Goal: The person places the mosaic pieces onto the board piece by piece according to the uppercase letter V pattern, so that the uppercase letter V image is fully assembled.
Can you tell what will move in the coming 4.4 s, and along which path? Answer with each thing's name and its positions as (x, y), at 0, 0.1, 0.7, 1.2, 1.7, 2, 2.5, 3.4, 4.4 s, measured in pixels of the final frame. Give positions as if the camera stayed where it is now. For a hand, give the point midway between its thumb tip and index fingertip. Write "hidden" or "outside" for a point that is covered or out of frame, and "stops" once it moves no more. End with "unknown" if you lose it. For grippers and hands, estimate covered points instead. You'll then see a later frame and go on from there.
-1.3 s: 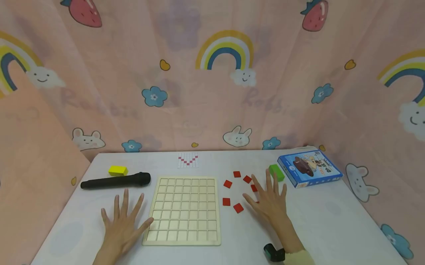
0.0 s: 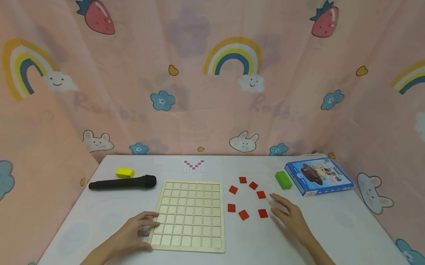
red square mosaic tile: (263, 213) (263, 213) (263, 213) (262, 211) (262, 210) (262, 209) (264, 206) (251, 207) (229, 212)
cream grid mosaic board: (189, 215) (189, 215) (189, 215) (189, 214) (190, 214) (190, 213) (190, 213) (191, 214) (194, 206)
right hand: (276, 200) (275, 202) (269, 209) (270, 208) (270, 207) (270, 206) (271, 203) (260, 205) (238, 210)

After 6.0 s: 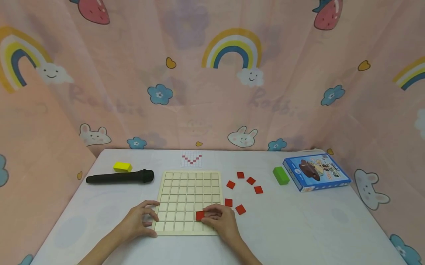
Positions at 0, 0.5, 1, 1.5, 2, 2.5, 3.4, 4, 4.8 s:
red square mosaic tile: (200, 216) (198, 216) (195, 216) (194, 216) (191, 216) stops
right hand: (208, 214) (205, 214) (204, 214) (203, 214) (200, 215) (201, 213) (243, 206) (247, 206) (249, 204)

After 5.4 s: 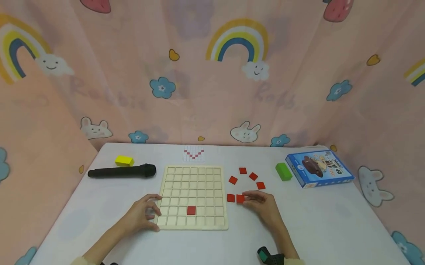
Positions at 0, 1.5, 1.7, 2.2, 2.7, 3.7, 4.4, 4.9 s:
red square mosaic tile: (240, 199) (211, 200) (208, 201) (200, 201) (194, 202) (186, 202) stops
right hand: (249, 196) (219, 198) (216, 198) (207, 199) (201, 199) (194, 199) (194, 198) (200, 194)

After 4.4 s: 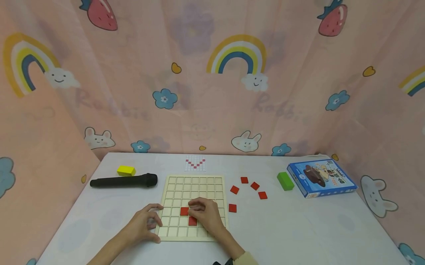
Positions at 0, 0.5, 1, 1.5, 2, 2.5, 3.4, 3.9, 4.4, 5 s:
red square mosaic tile: (232, 208) (232, 208) (232, 208) (232, 208) (233, 208) (232, 205) (233, 204) (227, 202) (210, 205) (195, 205)
right hand: (195, 206) (201, 203) (223, 201) (240, 201) (241, 206) (241, 203) (241, 202) (234, 200) (219, 203) (204, 202)

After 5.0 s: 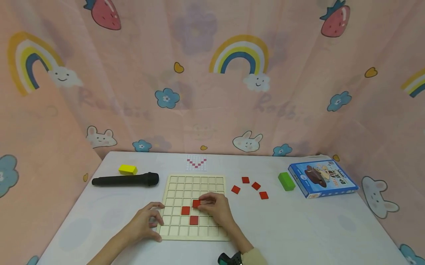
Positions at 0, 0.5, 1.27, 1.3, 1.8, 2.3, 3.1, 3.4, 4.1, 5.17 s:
red square mosaic tile: (197, 204) (187, 203) (181, 202) stops
red square mosaic tile: (264, 195) (264, 195) (264, 195) (264, 195) (264, 195) (264, 195) (264, 195) (264, 195) (263, 195) (232, 197)
right hand: (205, 202) (195, 201) (189, 199) (189, 199) (186, 198) (198, 195) (253, 188) (272, 190) (272, 193) (241, 194)

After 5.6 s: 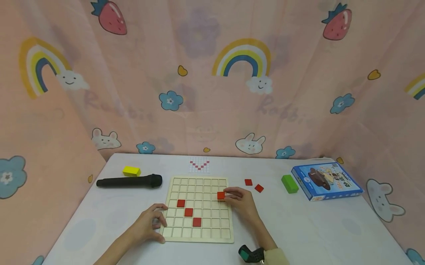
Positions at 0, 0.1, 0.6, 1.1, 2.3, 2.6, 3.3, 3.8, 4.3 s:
red square mosaic tile: (221, 196) (217, 195) (199, 193) (181, 196) (174, 195) stops
right hand: (230, 193) (226, 192) (207, 191) (190, 193) (196, 190) (216, 189) (247, 190) (247, 190) (248, 195)

